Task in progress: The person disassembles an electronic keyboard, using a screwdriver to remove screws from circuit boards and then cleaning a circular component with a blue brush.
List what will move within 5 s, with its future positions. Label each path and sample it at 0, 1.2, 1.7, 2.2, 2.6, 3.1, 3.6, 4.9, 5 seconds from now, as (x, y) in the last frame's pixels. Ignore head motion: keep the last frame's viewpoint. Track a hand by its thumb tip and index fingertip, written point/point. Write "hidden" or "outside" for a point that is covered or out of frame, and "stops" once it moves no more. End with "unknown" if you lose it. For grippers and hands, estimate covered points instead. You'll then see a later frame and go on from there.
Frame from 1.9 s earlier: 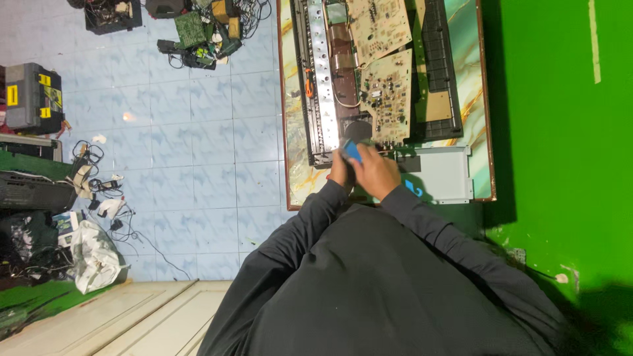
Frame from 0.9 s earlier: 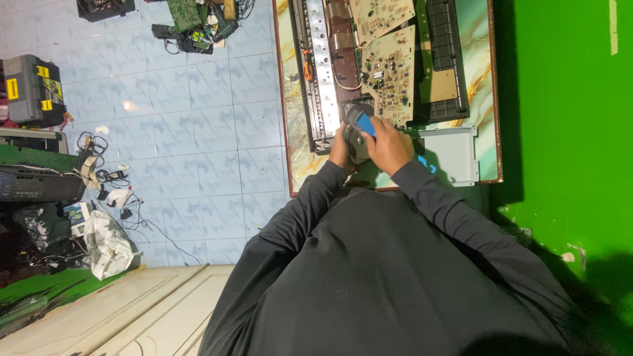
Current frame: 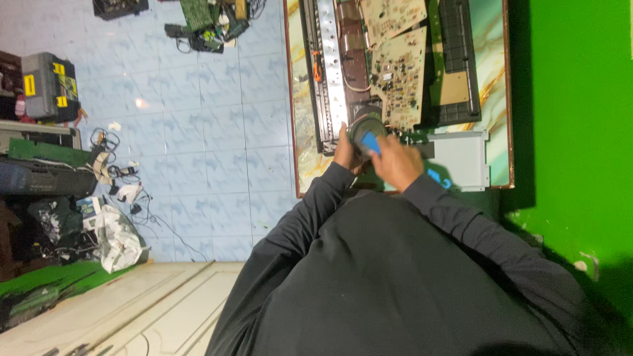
blue cleaning brush: (400, 159) (396, 143) (398, 140) (400, 160) (405, 153) (408, 146) (414, 147) (409, 159) (410, 158)
round metal-framed speaker: (367, 137) (369, 128) (368, 128) (372, 133) (368, 131) (379, 131) (379, 149) (375, 137) (375, 138)
left hand: (343, 122)/(367, 117) (344, 123)/(368, 124) (350, 125)/(371, 130) (348, 119)/(373, 121) (344, 122)/(365, 119) (377, 137)/(376, 119) (383, 161)/(382, 125) (371, 145)/(351, 118) (365, 145)/(351, 127)
right hand: (372, 155)/(381, 142) (372, 137)/(380, 123) (373, 133)/(381, 117) (374, 156)/(381, 141) (381, 148)/(389, 135) (394, 124)/(393, 131) (392, 130)/(394, 130) (393, 143)/(396, 152) (392, 143)/(394, 152)

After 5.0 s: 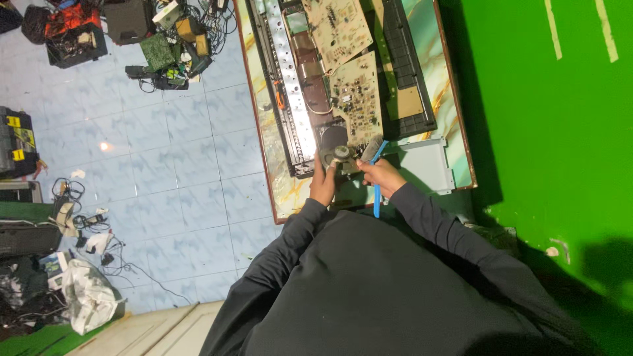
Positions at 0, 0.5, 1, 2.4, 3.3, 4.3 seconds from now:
blue cleaning brush: (377, 173) (375, 175) (371, 166) (356, 179) (366, 170) (369, 147)
round metal-framed speaker: (341, 158) (338, 161) (335, 159) (328, 157) stops
left hand: (333, 166)/(317, 151) (314, 152)/(328, 143) (311, 153)/(324, 142) (305, 151)/(315, 138) (306, 151)/(316, 137) (307, 154)/(320, 146)
right hand: (358, 162)/(361, 170) (354, 166)/(357, 176) (347, 157)/(354, 147) (327, 187)/(330, 171) (350, 163)/(357, 151) (339, 152)/(340, 138)

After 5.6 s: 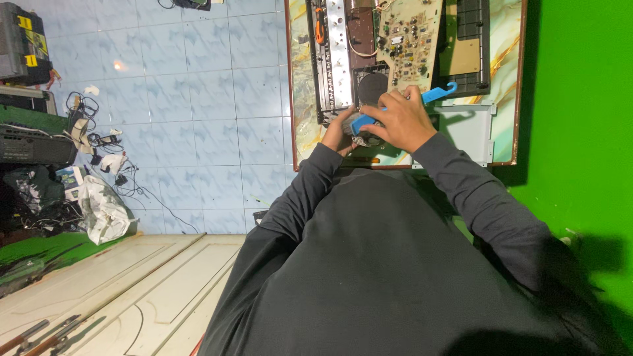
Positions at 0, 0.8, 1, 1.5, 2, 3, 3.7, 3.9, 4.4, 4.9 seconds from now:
blue cleaning brush: (398, 109) (383, 122) (371, 132) (346, 124) (337, 122) (342, 116) (347, 121) (349, 123) (355, 125) (368, 111)
round metal-framed speaker: (364, 129) (369, 109) (363, 103) (361, 108) (354, 108) (353, 95) (355, 101) (354, 92) (358, 96) (370, 92)
left hand: (350, 107)/(363, 115) (355, 114)/(358, 95) (348, 112)/(353, 96) (341, 111)/(348, 107) (333, 110)/(340, 104) (333, 102)/(334, 94) (335, 108)/(338, 98) (333, 100)/(334, 91) (338, 101)/(341, 97) (346, 104)/(349, 95)
right hand: (364, 129)/(364, 110) (365, 119)/(369, 98) (358, 122)/(367, 114) (335, 114)/(342, 118) (330, 115)/(335, 113) (334, 120)/(343, 85) (340, 125)/(345, 90) (343, 129)/(347, 92) (348, 127)/(351, 91) (356, 111)/(361, 76)

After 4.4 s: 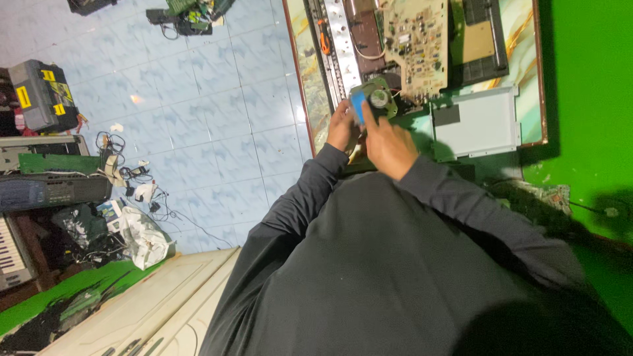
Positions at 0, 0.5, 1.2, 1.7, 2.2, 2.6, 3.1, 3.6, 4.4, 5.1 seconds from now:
blue cleaning brush: (377, 133) (388, 118) (402, 119) (413, 122) (419, 136) (429, 140) (439, 127) (442, 121) (433, 129) (444, 114)
round metal-framed speaker: (374, 101) (385, 95) (389, 96) (390, 94) (385, 100) (387, 102) (389, 105) (386, 114) (387, 103) (385, 104)
left hand: (354, 109)/(357, 104) (362, 110)/(364, 101) (368, 110)/(369, 100) (372, 111)/(371, 102) (369, 114)/(368, 107) (368, 113)/(369, 105) (369, 111)/(373, 109) (368, 119)/(372, 118) (369, 117)/(370, 109) (366, 114)/(371, 108)
right hand: (370, 136)/(368, 101) (376, 121)/(377, 85) (393, 119)/(379, 83) (407, 120)/(385, 90) (414, 135)/(391, 105) (410, 134)/(398, 108) (414, 124)/(404, 99) (414, 117)/(404, 91) (405, 129)/(393, 105) (416, 104)/(411, 76)

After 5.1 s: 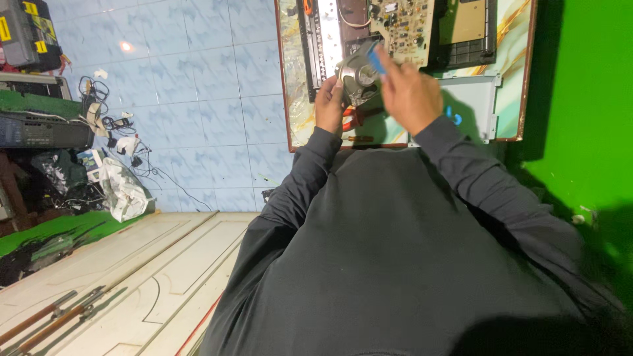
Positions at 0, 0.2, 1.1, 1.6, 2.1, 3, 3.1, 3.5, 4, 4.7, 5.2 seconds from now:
blue cleaning brush: (408, 91) (399, 101) (390, 93) (372, 102) (367, 106) (311, 112) (306, 109) (311, 101) (306, 101) stops
round metal-framed speaker: (360, 75) (362, 72) (357, 77) (351, 79) (347, 81) stops
left hand: (340, 83)/(346, 78) (340, 81)/(346, 75) (334, 85)/(339, 78) (329, 78)/(333, 76) (323, 84)/(322, 83) (291, 102)/(283, 83) (285, 99)/(278, 84) (290, 89)/(283, 73) (289, 85)/(286, 80) (314, 72)/(323, 59) (333, 66)/(342, 62)
right hand: (382, 76)/(379, 44) (375, 96)/(366, 68) (369, 99)/(383, 94) (346, 101)/(359, 86) (345, 103)/(358, 87) (294, 130)/(298, 121) (297, 134)/(301, 127) (304, 127)/(309, 123) (293, 109)/(298, 113) (327, 104)/(339, 101) (343, 103)/(347, 106)

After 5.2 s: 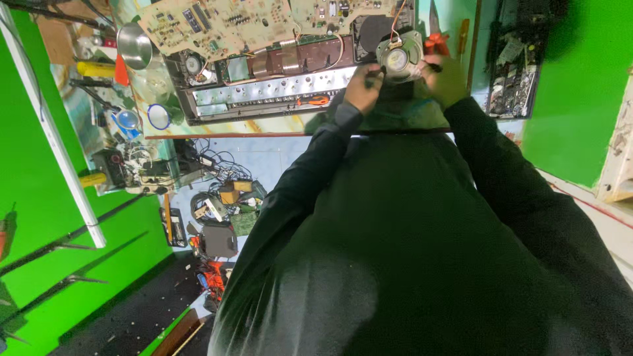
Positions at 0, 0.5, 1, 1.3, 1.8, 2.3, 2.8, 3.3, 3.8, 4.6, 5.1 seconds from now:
round metal-framed speaker: (400, 58) (387, 46) (375, 36) (367, 20) outside outside outside outside outside outside outside
left hand: (381, 76)/(377, 67) (387, 82)/(366, 53) (357, 47)/(356, 27) (341, 22)/(349, 11) (334, 23)/(328, 7) (335, 14)/outside outside outside outside outside outside
right hand: (420, 65)/(423, 60) (413, 54)/(406, 51) (396, 47)/(402, 27) (382, 39)/(386, 25) outside/(400, 6) outside outside outside outside outside outside

